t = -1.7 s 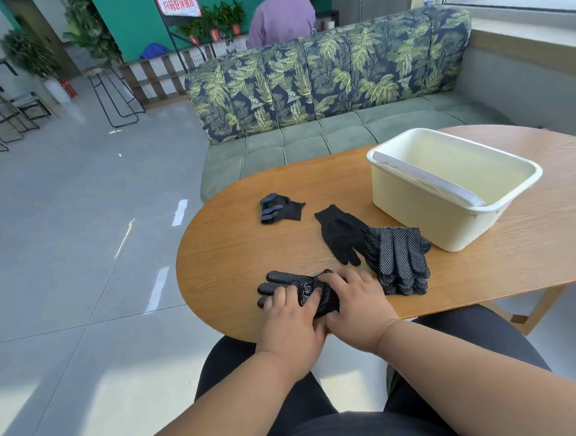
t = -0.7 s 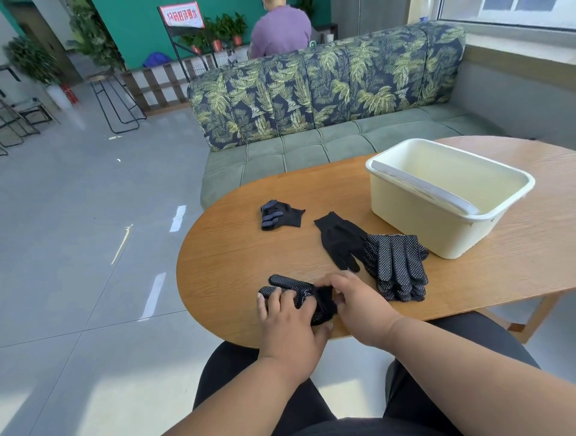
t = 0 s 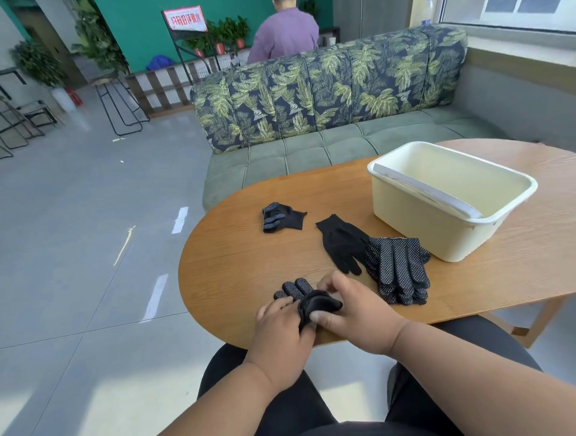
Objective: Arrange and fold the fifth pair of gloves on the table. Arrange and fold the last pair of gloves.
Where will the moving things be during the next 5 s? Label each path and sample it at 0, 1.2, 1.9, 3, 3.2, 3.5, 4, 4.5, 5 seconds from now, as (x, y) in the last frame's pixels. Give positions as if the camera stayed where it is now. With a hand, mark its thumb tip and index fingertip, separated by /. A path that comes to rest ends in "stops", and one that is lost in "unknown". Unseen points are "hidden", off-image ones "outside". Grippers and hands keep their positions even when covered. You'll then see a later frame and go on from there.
pair of black dotted gloves: (311, 301) (301, 297) (300, 302) (400, 246) (395, 252) (394, 250) (395, 244) stops
left hand: (311, 313)/(316, 309) (293, 299)/(290, 286) (302, 317)/(300, 295) (299, 278)/(306, 280) (298, 279)/(306, 283) (299, 281)/(304, 286) (297, 286)/(304, 289) (291, 269)/(301, 265) (307, 243)/(299, 229)
right hand: (315, 313)/(322, 295) (316, 289)/(312, 275) (315, 307)/(308, 295) (410, 238)/(405, 238) (405, 243)/(404, 242) (404, 238)/(419, 230) (372, 250)/(369, 238) (336, 292)/(326, 278) (336, 293)/(326, 273)

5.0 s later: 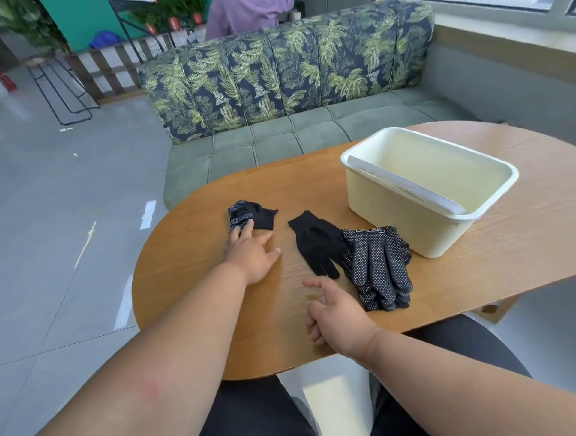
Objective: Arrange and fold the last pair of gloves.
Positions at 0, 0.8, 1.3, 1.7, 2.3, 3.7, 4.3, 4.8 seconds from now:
black glove with dotted palm: (251, 215) (272, 299) (267, 307) (273, 305) (275, 307) (275, 305) (277, 319) (301, 320)
left hand: (280, 247)/(271, 230) (277, 334)/(280, 308) (253, 322)/(226, 296) (280, 321)/(271, 290) (264, 293)/(253, 271) (289, 323)/(287, 308) (307, 321)/(302, 316) (291, 310)/(275, 281)
right hand: (314, 305)/(302, 282) (307, 302)/(296, 283) (307, 306)/(296, 302) (306, 307)/(300, 316) (308, 310)/(303, 318) (306, 311)/(307, 302) (313, 310)/(304, 303) (318, 303)/(307, 297)

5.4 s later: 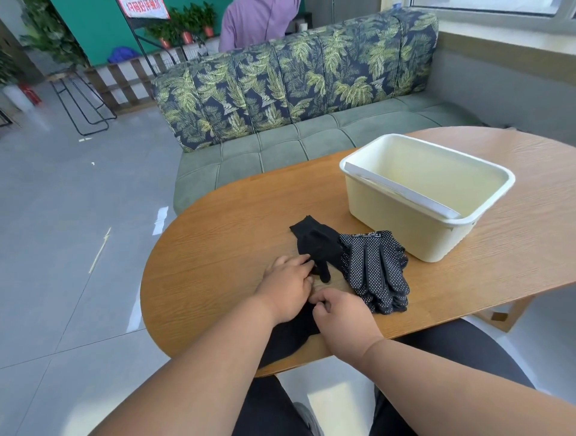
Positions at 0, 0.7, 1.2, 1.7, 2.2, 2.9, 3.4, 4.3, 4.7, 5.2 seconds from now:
black glove with dotted palm: (290, 335) (256, 343) (199, 415) (199, 415) hidden hidden hidden hidden hidden hidden
black glove with dotted palm: (319, 243) (230, 285) (249, 316) (237, 307) (269, 331) (277, 329) stops
left hand: (309, 273)/(312, 258) (218, 290)/(208, 266) (226, 308)/(224, 289) (226, 332)/(242, 319) (238, 345)/(224, 321) (224, 341)/(217, 326) (233, 341)/(227, 329) (243, 344)/(237, 339) (250, 351)/(249, 351) (227, 320)/(229, 323)
right hand: (319, 305)/(309, 300) (316, 308)/(307, 298) (264, 334)/(264, 333) (255, 309)/(247, 299) (301, 313)/(294, 289) (309, 314)/(301, 288) (311, 314)/(304, 294) (313, 314)/(305, 304) (313, 317)/(305, 304) (294, 325)/(288, 311)

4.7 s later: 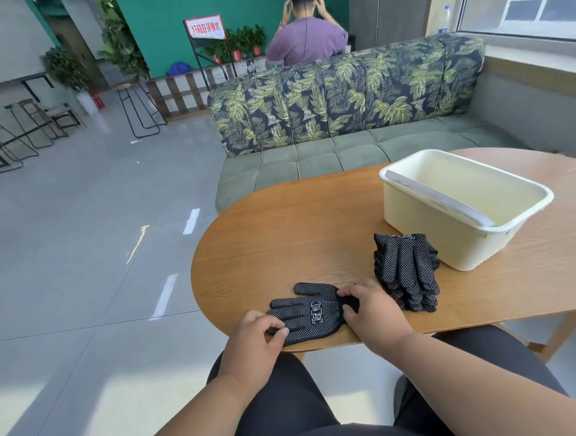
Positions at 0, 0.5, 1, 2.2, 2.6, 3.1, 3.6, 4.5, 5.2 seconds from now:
black glove with dotted palm: (314, 312) (313, 313) (314, 313) (314, 313) (314, 313) (315, 312) (315, 312) (326, 314) (327, 306)
left hand: (287, 327)/(286, 327) (269, 298)/(270, 301) (277, 298)/(275, 304) (270, 304)/(271, 311) (281, 285)/(280, 291) (299, 278)/(299, 284) (298, 271)/(298, 269) (324, 293)/(326, 291) (327, 304)/(330, 288)
right hand: (346, 306)/(339, 294) (328, 310)/(322, 298) (327, 311)/(320, 296) (328, 311)/(323, 288) (327, 311)/(324, 284) (326, 311)/(324, 283) (326, 310)/(323, 282) (343, 290)/(329, 282) (332, 294)/(328, 276)

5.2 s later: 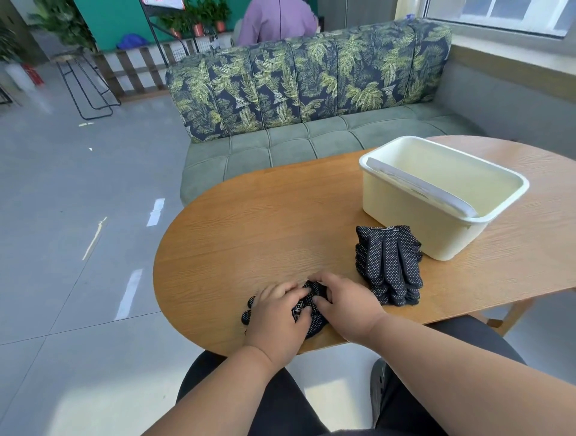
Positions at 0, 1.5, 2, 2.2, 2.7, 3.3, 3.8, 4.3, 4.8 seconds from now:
black glove with dotted palm: (309, 306) (293, 314) (295, 314) (295, 315) (296, 313) (308, 308) (309, 302) (298, 315) (287, 314)
left hand: (309, 304)/(311, 285) (266, 334)/(258, 338) (270, 335)/(264, 335) (269, 356)/(276, 320) (284, 319)/(278, 323) (298, 319)/(305, 292) (324, 329)/(308, 304) (296, 333)/(298, 336) (278, 321)/(285, 339)
right hand: (314, 292)/(309, 273) (316, 298)/(309, 277) (317, 298)/(309, 278) (316, 298)/(308, 278) (315, 298)/(308, 278) (328, 305)/(314, 282) (333, 313)/(331, 299) (335, 318)/(311, 282) (302, 316)/(302, 317)

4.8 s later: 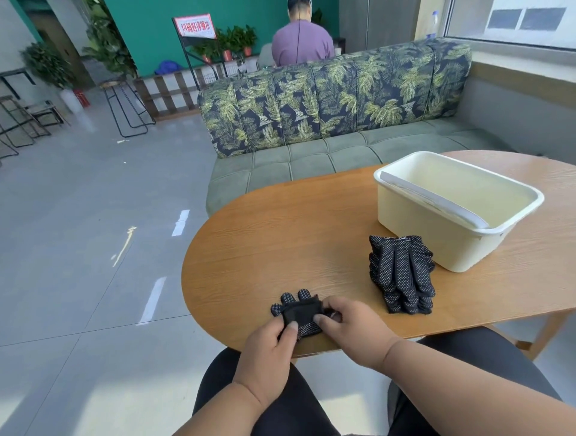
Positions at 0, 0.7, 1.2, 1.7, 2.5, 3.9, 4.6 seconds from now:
black glove with dotted palm: (301, 315) (299, 310) (299, 316) (301, 312) (384, 254) (381, 255) (329, 274)
left hand: (293, 321)/(300, 338) (283, 300)/(272, 287) (298, 330)/(297, 305) (301, 328)/(303, 309) (372, 259)/(372, 245) (365, 254)/(382, 253) (316, 257)/(341, 262)
right hand: (316, 318)/(316, 318) (307, 300)/(304, 282) (318, 328)/(302, 301) (315, 315)/(315, 305) (398, 249)/(407, 234) (391, 263)/(409, 235) (361, 274)/(361, 242)

